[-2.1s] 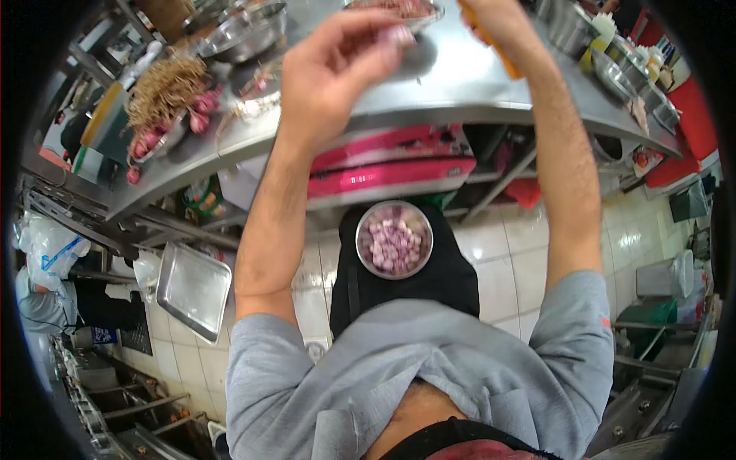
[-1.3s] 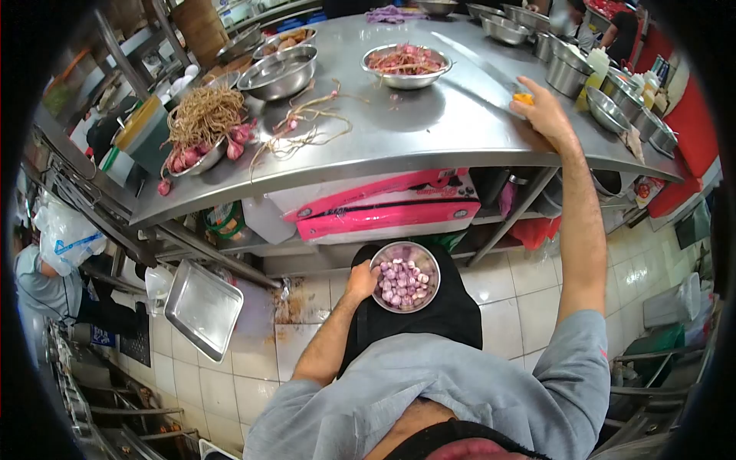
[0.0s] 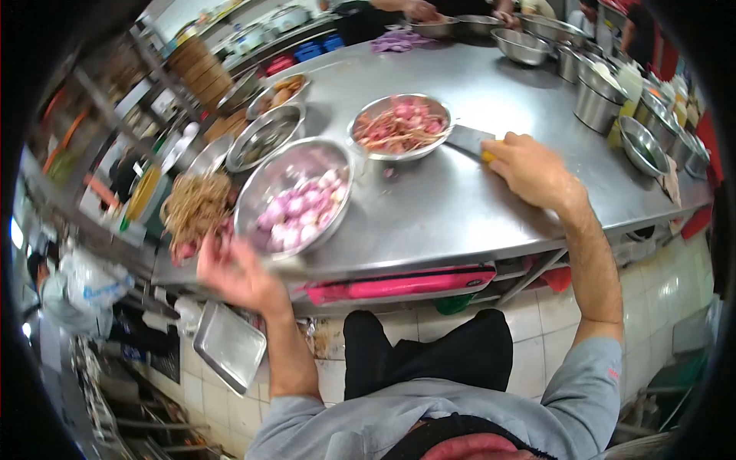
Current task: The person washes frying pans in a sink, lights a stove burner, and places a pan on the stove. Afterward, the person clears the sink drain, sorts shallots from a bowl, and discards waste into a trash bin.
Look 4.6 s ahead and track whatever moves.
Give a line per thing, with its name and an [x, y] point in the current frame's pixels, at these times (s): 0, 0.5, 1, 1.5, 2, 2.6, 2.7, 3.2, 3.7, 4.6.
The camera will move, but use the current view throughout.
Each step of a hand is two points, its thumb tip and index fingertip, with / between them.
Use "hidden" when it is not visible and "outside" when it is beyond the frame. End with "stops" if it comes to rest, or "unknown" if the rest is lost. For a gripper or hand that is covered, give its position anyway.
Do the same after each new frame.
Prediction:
large knife with yellow handle: [483, 146] [452, 176] [452, 176] hidden hidden hidden hidden hidden hidden hidden
left hand: [235, 239]/[211, 232] [563, 289]/[575, 257] [676, 353]/[683, 340] [583, 299]/[584, 297] [666, 312]/[661, 312] unknown
right hand: [498, 163]/[493, 148] [603, 169]/[610, 134] [662, 417]/[667, 409] unknown

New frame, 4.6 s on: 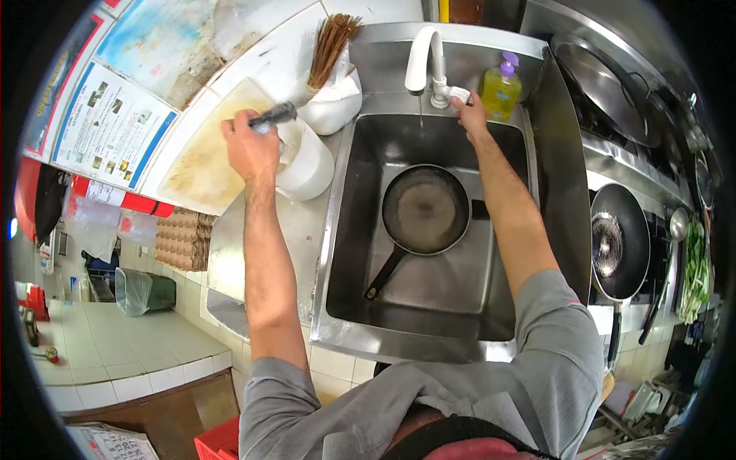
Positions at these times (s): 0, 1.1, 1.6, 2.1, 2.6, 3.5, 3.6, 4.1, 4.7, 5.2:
small worn frying pan with black handle: [425, 209] [425, 209] [427, 211] [417, 222] [424, 228] [423, 224] [423, 225] [426, 226] [442, 204] [452, 178]
dark scouring sponge: [274, 115] [439, 175] [436, 220] [412, 226] [409, 231] [401, 245] [401, 239] [379, 154] [282, 151] [282, 151]
left hand: [274, 126]/[259, 114] [442, 182]/[428, 168] [410, 269]/[398, 253] [385, 280]/[378, 266] [383, 278]/[378, 268] [383, 273]/[379, 269] [382, 275]/[378, 271] [392, 272]/[384, 269] [403, 260]/[397, 261] [421, 150]/[434, 155]
right hand: [451, 97]/[464, 89] [447, 167]/[434, 169] [433, 228]/[436, 211] [413, 220]/[414, 216] [403, 233]/[408, 222] [386, 241]/[393, 235] [389, 239]/[398, 230] [364, 150]/[370, 137] [272, 126]/[277, 113] [409, 125]/[405, 128]

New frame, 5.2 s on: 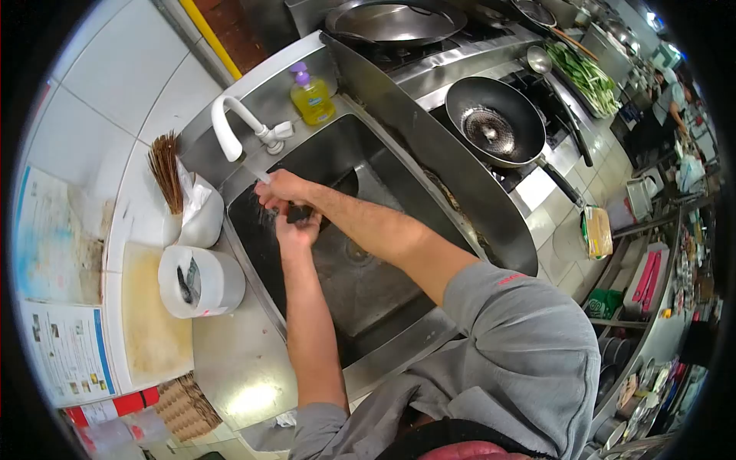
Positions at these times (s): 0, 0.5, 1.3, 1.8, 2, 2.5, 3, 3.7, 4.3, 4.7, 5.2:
small worn frying pan with black handle: [328, 195] [316, 201] [332, 245] [320, 242] [314, 239] [298, 232] [331, 221] [317, 235] [304, 248] [300, 262] [344, 232]
left hand: [283, 196]/[296, 191] [271, 178]/[280, 168] [374, 310]/[369, 320] [359, 301]/[356, 308] [356, 300]/[354, 302] [355, 309]/[347, 309] [375, 300]/[372, 296] [377, 314]/[367, 310] [357, 322]/[348, 319] [343, 322]/[336, 323] [361, 294]/[361, 300]
right hand: [259, 185]/[259, 191] [265, 163]/[263, 173] [347, 231]/[353, 230] [316, 271]/[323, 268] [314, 247]/[313, 243] [348, 232]/[342, 228] [281, 189]/[277, 186] [315, 232]/[314, 230] [288, 191]/[283, 189] [321, 201]/[316, 198] [429, 264]/[424, 261]

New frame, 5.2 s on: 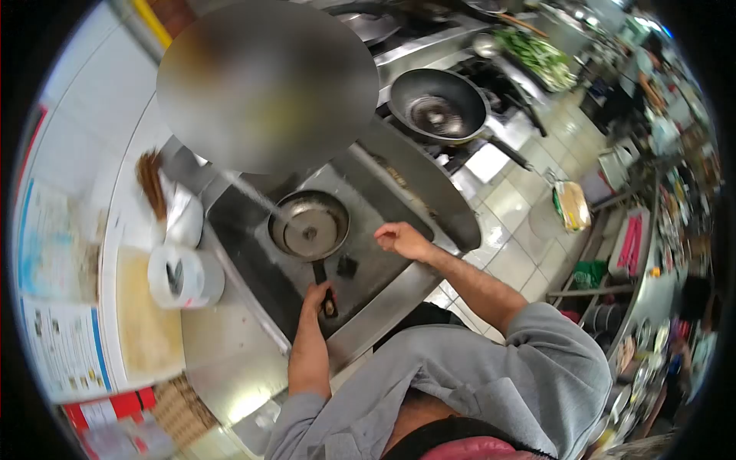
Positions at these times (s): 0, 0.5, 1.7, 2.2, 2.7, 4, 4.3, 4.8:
small worn frying pan with black handle: [309, 224] [332, 229] hidden hidden hidden hidden hidden hidden
long black gas lighter: hidden hidden hidden hidden hidden hidden [651, 129] [553, 101]
left hand: [331, 280]/[332, 286] [322, 253]/[316, 249] [561, 129]/[546, 126] [571, 128]/[560, 121] [547, 202]/[542, 202] [517, 171]/[511, 173] [506, 150]/[499, 155] [492, 159]/[494, 162]
right hand: [381, 238]/[377, 236] [503, 259]/[496, 253] [584, 296]/[584, 297] [638, 229]/[639, 228] unknown

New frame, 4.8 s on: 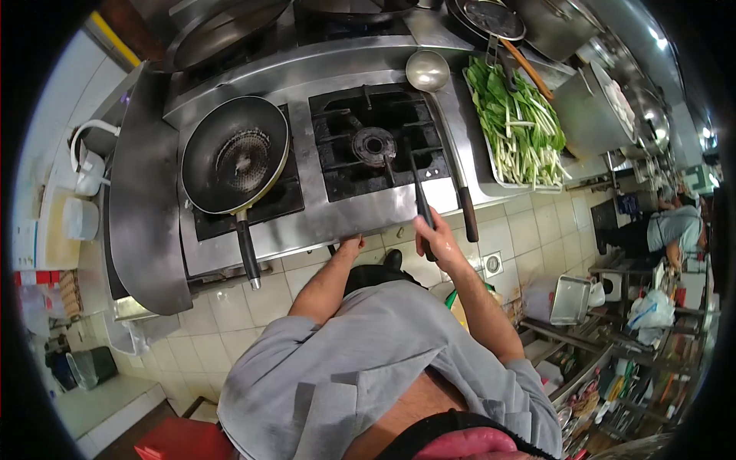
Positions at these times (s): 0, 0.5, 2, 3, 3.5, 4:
long black gas lighter: [422, 207] [411, 181] [408, 163] [401, 158] [423, 171] [417, 170]
left hand: [358, 223]/[359, 227] [348, 229]/[350, 234] [334, 268]/[329, 266] [353, 231]/[359, 231] stops
right hand: [414, 220]/[414, 210] [410, 165]/[409, 186] [403, 167]/[418, 173] [403, 161]/[411, 158] [412, 175]/[424, 174] [403, 168]/[416, 168]

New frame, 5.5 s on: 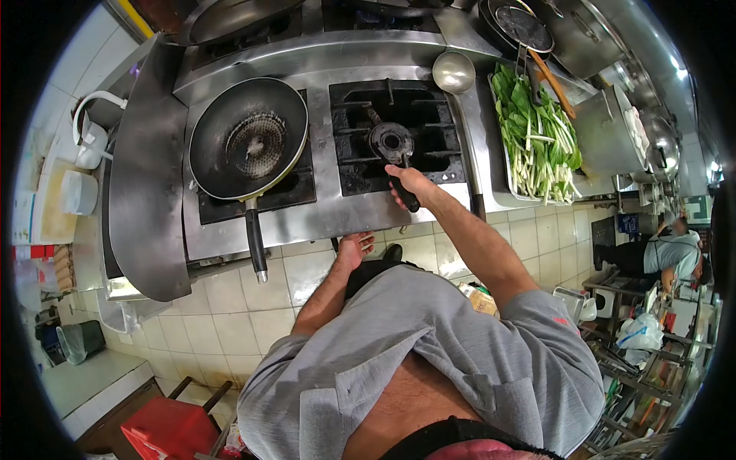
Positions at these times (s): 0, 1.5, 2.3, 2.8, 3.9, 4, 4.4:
small worn frying pan with black handle: hidden hidden hidden [127, 272] [175, 189] [176, 189] [162, 189]
left hand: [358, 228]/[366, 228] [403, 282]/[400, 284] [347, 343]/[348, 337] [242, 345]/[250, 335] [162, 227]/[160, 220] [165, 231]/[162, 227] [157, 235]/[157, 237]

